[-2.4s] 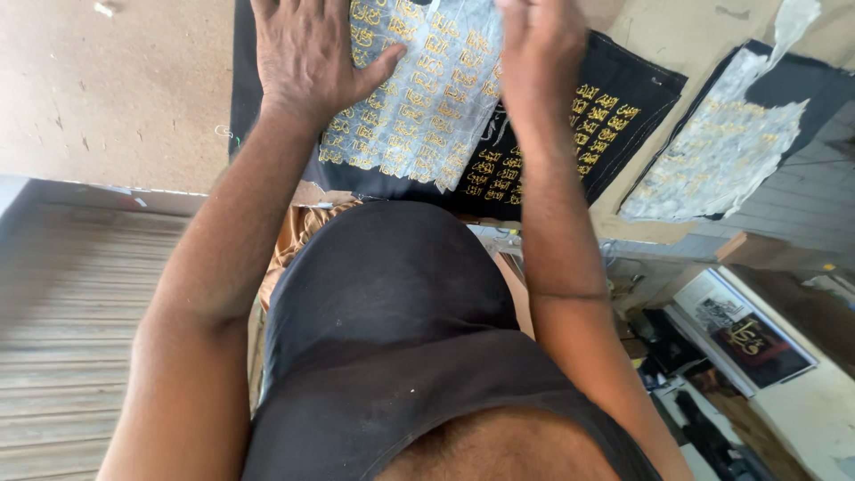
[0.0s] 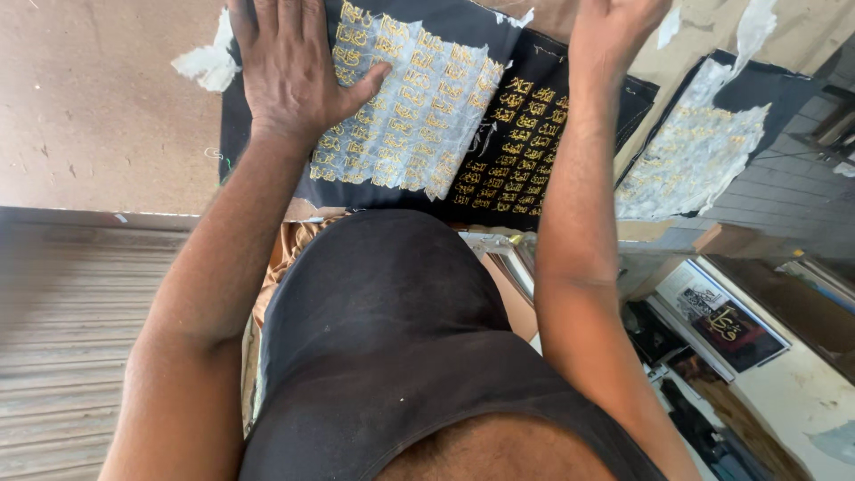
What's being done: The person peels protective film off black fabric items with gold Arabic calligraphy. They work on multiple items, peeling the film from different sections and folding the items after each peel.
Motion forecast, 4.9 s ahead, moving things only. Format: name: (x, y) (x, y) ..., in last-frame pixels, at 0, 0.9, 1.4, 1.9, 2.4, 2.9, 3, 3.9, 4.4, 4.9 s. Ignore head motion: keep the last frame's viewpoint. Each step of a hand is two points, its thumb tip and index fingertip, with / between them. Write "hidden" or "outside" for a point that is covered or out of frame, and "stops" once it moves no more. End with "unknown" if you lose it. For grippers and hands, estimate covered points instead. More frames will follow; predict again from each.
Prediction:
black fabric stack with grid of gold calligraphy words: (461, 118) (461, 129) (468, 143) (471, 148) (496, 151) (476, 220) (467, 233) (365, 200) (373, 193) (369, 192)
left hand: (381, 71)/outside (380, 79)/outside (387, 86)/(319, 8) (380, 124)/(329, 34) (307, 196)/(274, 191) (286, 228)/(269, 230) (290, 234)/(271, 232) (300, 236)/(302, 195) (305, 229)/(298, 199) (293, 227)/(306, 218)
right hand: outside (617, 14)/(618, 15) (564, 60)/(563, 62) (508, 207)/(556, 181) (579, 215)/(597, 222) (579, 273)/(637, 271) (548, 283)/(595, 283) (324, 269)/(347, 244) (320, 263)/(343, 235) (339, 249)/(360, 233)

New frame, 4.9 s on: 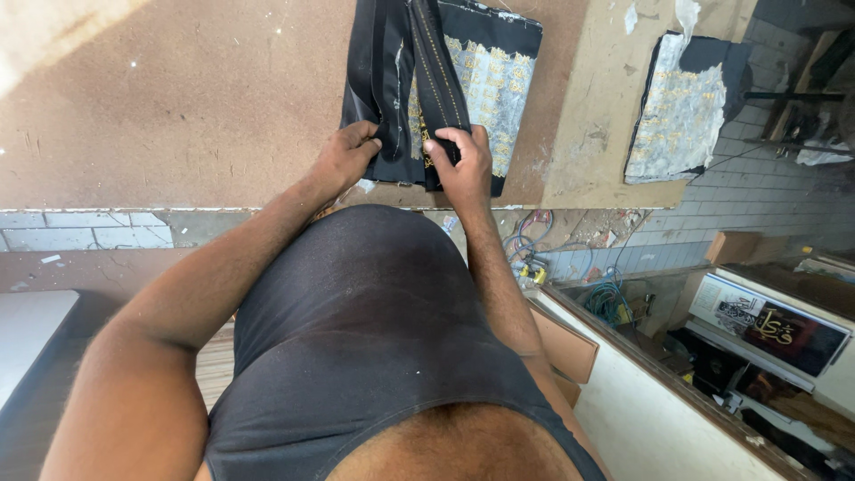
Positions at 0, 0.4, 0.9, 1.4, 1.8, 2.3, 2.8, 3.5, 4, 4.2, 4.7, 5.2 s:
black fabric stack with grid of gold calligraphy words: (445, 94) (440, 95) (427, 89) (478, 90) (484, 108) (480, 109) (459, 65) (384, 66) outside outside hidden hidden
left hand: (381, 142)/(388, 141) (391, 143)/(391, 134) (366, 130)/(363, 120) (355, 121)/(333, 106) (355, 147)/(339, 125) (336, 134)/(303, 105) (349, 101)/(330, 52) (318, 63)/(316, 3) unknown
right hand: (424, 144)/(439, 134) (406, 152)/(417, 143) (441, 134)/(443, 133) (606, 166)/(605, 172) (599, 192)/(594, 194) (626, 182)/(637, 182) (430, 131)/(459, 79) (481, 130)/(477, 128) (471, 132)/(475, 123) (459, 132)/(465, 122) (469, 144)/(486, 134) (613, 133)/(647, 129)

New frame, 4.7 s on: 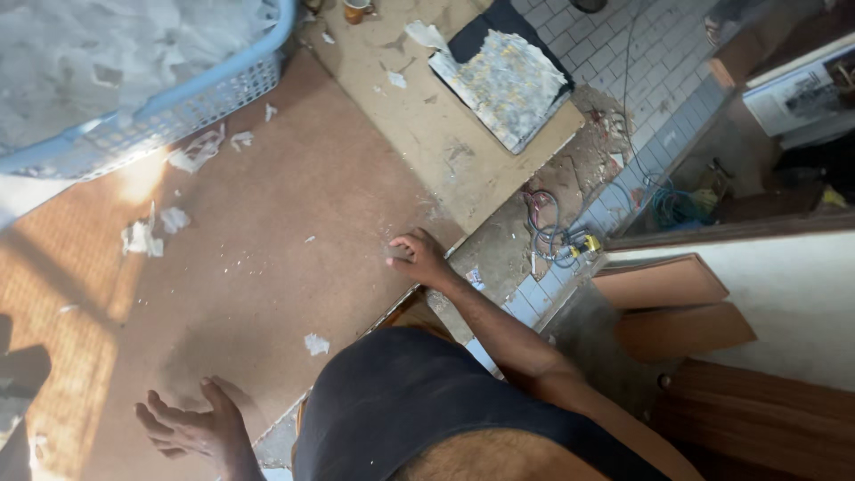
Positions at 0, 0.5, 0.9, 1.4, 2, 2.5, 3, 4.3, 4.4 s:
black fabric stack with gold calligraphy and two medallions: (501, 80) (501, 80) (493, 77) (466, 108) (331, 230) (322, 299) (325, 277) (321, 270) (320, 270)
left hand: (202, 384)/(149, 398) (232, 355)/(203, 358) (335, 312)/(297, 306) (354, 262)/(329, 250) (298, 304)/(295, 302) (271, 360)/(254, 348) (239, 315)/(236, 311) (250, 335)/(284, 332) (247, 336)/(282, 333)
right hand: (390, 262)/(395, 245) (471, 160)/(488, 137) (515, 93)/(517, 91) (502, 115)/(493, 94) (400, 223)/(396, 200) (379, 289)/(376, 272) (371, 265)/(375, 254) (351, 298)/(352, 317) (353, 297)/(345, 311)

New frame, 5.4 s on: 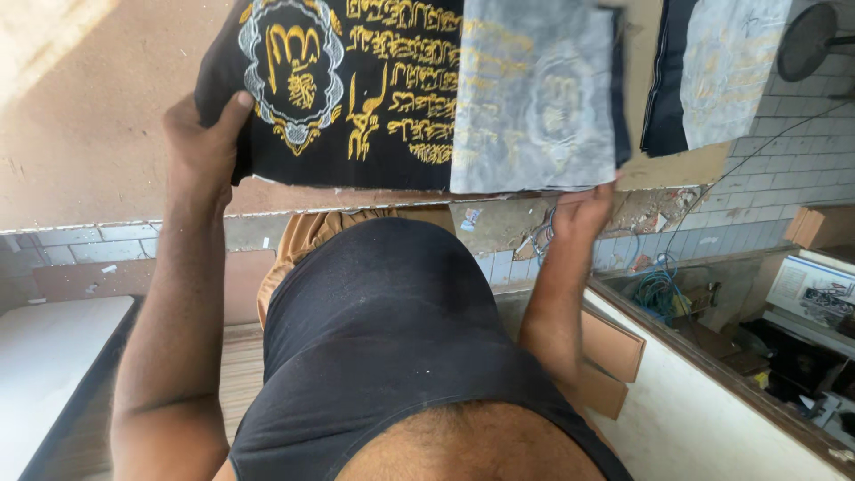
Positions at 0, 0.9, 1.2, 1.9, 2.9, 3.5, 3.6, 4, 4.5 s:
black fabric stack with gold calligraphy and two medallions: (434, 87) (430, 95) (448, 94) (463, 86) (458, 90) (423, 97) stops
left hand: (247, 98)/(246, 88) (446, 129)/(432, 110) (572, 148)/(546, 119) (306, 116)/(305, 105) (342, 124)/(311, 122) (294, 103)/(283, 76) (289, 107)/(275, 82) (277, 104)/(264, 79) (256, 98)/(227, 68)
right hand: (618, 172)/(608, 156) (597, 157)/(590, 145) (596, 154)/(577, 147) (597, 166)/(609, 165) (583, 142)/(588, 139) (498, 123)/(540, 98) (513, 127)/(549, 111) (584, 131)/(588, 132) (561, 131)/(574, 135)

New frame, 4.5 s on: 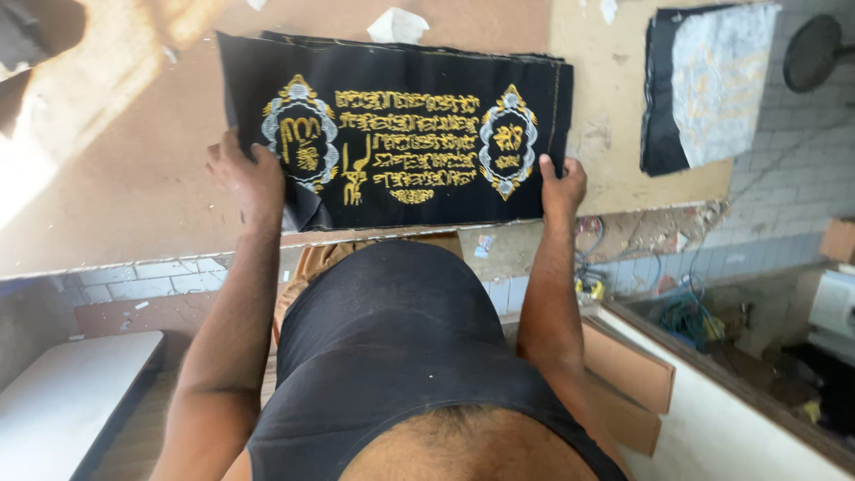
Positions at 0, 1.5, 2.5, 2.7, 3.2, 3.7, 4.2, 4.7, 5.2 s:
black fabric stack with gold calligraphy and two medallions: (401, 136) (403, 141) (401, 138) (404, 138) (409, 146) (485, 102) (506, 101) (423, 138) (419, 135)
left hand: (254, 149)/(228, 126) (261, 161)/(258, 143) (264, 149)/(248, 138) (300, 173)/(299, 153) (290, 200)/(283, 180) (447, 112)/(429, 61) (313, 15)/outside (293, 178)/(291, 148) (333, 200)/(319, 189)
right hand: (542, 158)/(556, 161) (531, 141)/(551, 127) (529, 143)/(538, 128) (533, 141)/(539, 130) (501, 207)/(507, 199) (566, 203)/(497, 197) (651, 142)/(656, 122) (521, 199)/(519, 186) (516, 191)/(512, 181)

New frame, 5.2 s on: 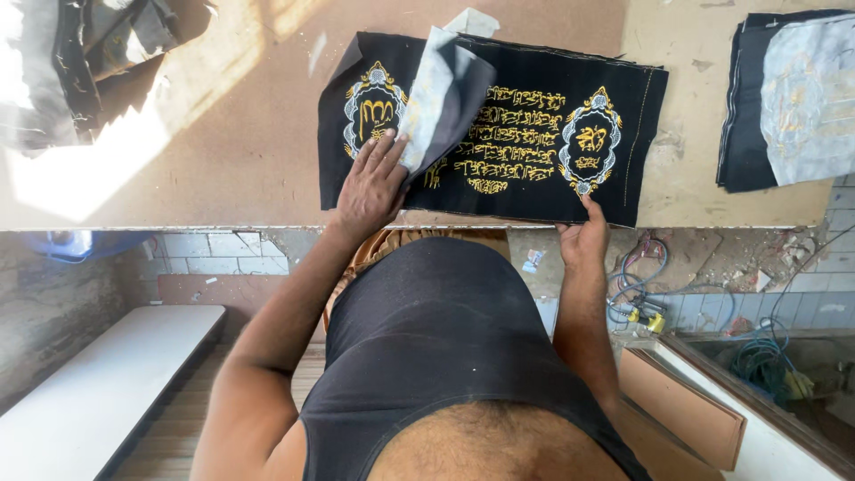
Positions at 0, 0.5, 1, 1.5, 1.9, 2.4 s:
black fabric stack with gold calligraphy and two medallions: (497, 131) (494, 124) (496, 118) (465, 132) (467, 143) (490, 129)
left hand: (410, 182)/(399, 170) (348, 146)/(339, 146) (358, 67)/(348, 24) (324, 161)/(314, 146) (339, 164)/(326, 151) (329, 140)/(318, 120)
right hand: (587, 198)/(583, 189) (594, 197)/(589, 188) (642, 190)/(637, 174) (581, 211)/(584, 205) (595, 214)/(608, 206) (641, 209)/(653, 194)

